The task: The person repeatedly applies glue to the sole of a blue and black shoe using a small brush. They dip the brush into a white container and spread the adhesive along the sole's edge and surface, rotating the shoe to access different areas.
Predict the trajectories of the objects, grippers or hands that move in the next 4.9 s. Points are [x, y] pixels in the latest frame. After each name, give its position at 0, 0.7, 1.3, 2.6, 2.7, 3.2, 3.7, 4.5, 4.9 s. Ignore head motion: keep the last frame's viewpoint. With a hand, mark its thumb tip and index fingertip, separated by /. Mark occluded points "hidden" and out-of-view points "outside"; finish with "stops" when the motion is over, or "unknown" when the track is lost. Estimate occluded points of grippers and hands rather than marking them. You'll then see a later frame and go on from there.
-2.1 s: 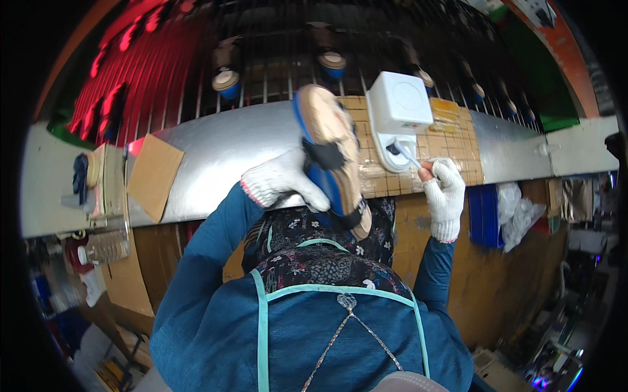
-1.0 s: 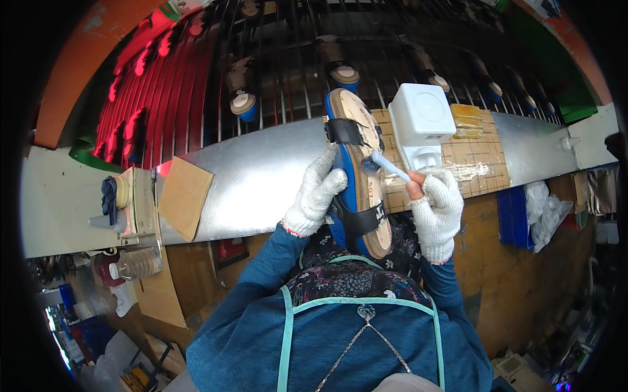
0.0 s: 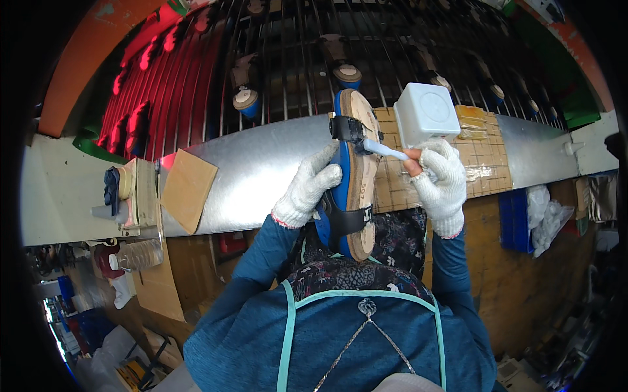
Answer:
blue and black sandal on a last: [352, 174] [357, 158] [352, 158] [331, 162] [333, 164] [325, 196] [341, 217] [301, 168] [194, 131]
small white glue brush: [386, 151] [386, 176] [394, 185] [382, 188] [384, 186] [348, 182] [346, 194] [335, 108] [378, 154]
left hand: [337, 171]/[346, 145] [338, 142]/[354, 132] [332, 137]/[347, 120] [312, 131]/[328, 128] [312, 129]/[332, 129] [330, 188]/[356, 172] [357, 203]/[381, 199] [252, 158]/[307, 146] [172, 140]/[201, 120]
right hand: [403, 165]/[407, 155] [405, 188]/[410, 178] [410, 190]/[415, 181] [400, 199]/[401, 188] [400, 198]/[401, 186] [371, 181]/[368, 168] [375, 184]/[369, 173] [372, 128]/[372, 124] [373, 169]/[364, 166]

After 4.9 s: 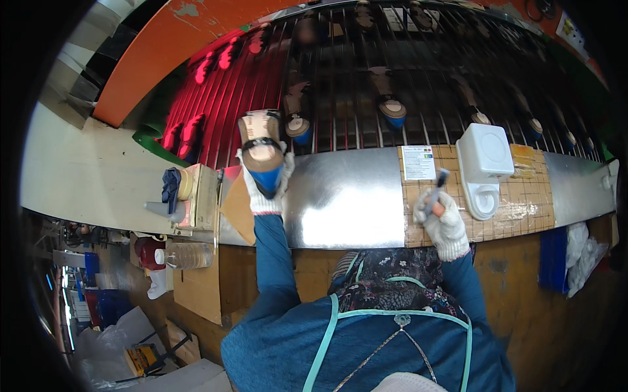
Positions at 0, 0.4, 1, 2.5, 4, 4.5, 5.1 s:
blue and black sandal on a last: [262, 149] [236, 115] [232, 121] [228, 127] stops
blue and black sandal on a last: hidden hidden hidden [331, 162] [441, 201] stops
small white glue brush: [437, 190] [449, 196] [450, 196] [494, 217] [476, 185] [481, 181] [481, 186]
left hand: [240, 154]/[269, 139] [218, 124]/[235, 120] [216, 131]/[221, 135] [323, 138]/[356, 165] [433, 198]/[444, 185] [434, 192]/[448, 183] [435, 190]/[447, 184]
right hand: [431, 203]/[424, 200] [449, 208]/[437, 204] [450, 208]/[435, 203] [504, 232]/[504, 231] [493, 203]/[497, 193] [500, 200]/[505, 189] [503, 212]/[513, 197]

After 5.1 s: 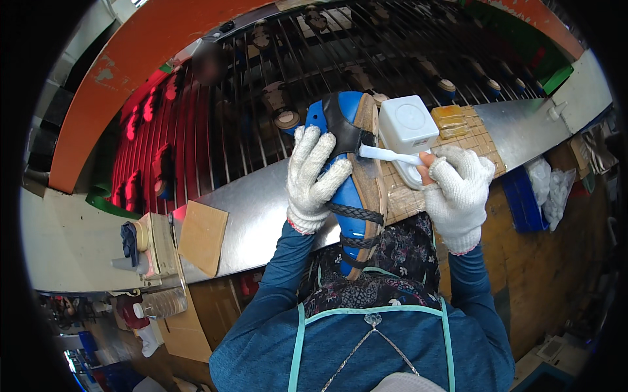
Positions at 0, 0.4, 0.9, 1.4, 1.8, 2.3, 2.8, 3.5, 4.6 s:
blue and black sandal on a last: [355, 181] [353, 183] [344, 175] [354, 168] [357, 172] [363, 173] [362, 179] [334, 161] [334, 158]
small white glue brush: [389, 156] [386, 164] [388, 183] [397, 147] [393, 143] [394, 133] [399, 132] [397, 202] [395, 195]
left hand: [348, 175]/[352, 165] [345, 175]/[348, 166] [336, 165]/[339, 156] [346, 157]/[336, 146] [350, 163]/[346, 151] [353, 172]/[358, 159] [360, 170]/[350, 156] [331, 155]/[318, 143] [333, 149]/[325, 134]
right hand: [422, 172]/[425, 154] [417, 174]/[418, 157] [416, 191]/[416, 179] [414, 174]/[415, 167] [415, 162]/[416, 155] [420, 150]/[424, 137] [420, 148]/[423, 139] [410, 222]/[409, 215] [413, 211]/[416, 200]

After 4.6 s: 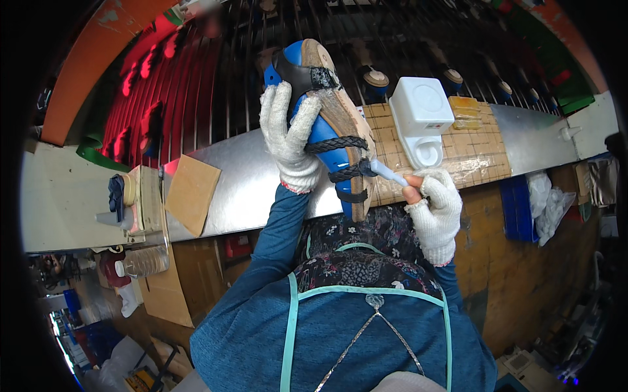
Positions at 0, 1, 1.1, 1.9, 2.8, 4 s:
blue and black sandal on a last: [329, 125] [339, 125] [339, 125] [335, 117] [369, 113] [354, 153]
small white glue brush: [388, 173] [397, 172] [397, 171] [397, 156] [401, 110] [446, 157]
left hand: [329, 117]/[322, 99] [341, 119]/[321, 92] [341, 119]/[322, 93] [335, 111]/[320, 83] [373, 169]/[360, 118] [312, 123]/[350, 125]
right hand: [403, 193]/[408, 182] [409, 196]/[409, 192] [410, 195]/[411, 191] [413, 179]/[414, 169] [418, 130]/[419, 117] [462, 174]/[464, 172]

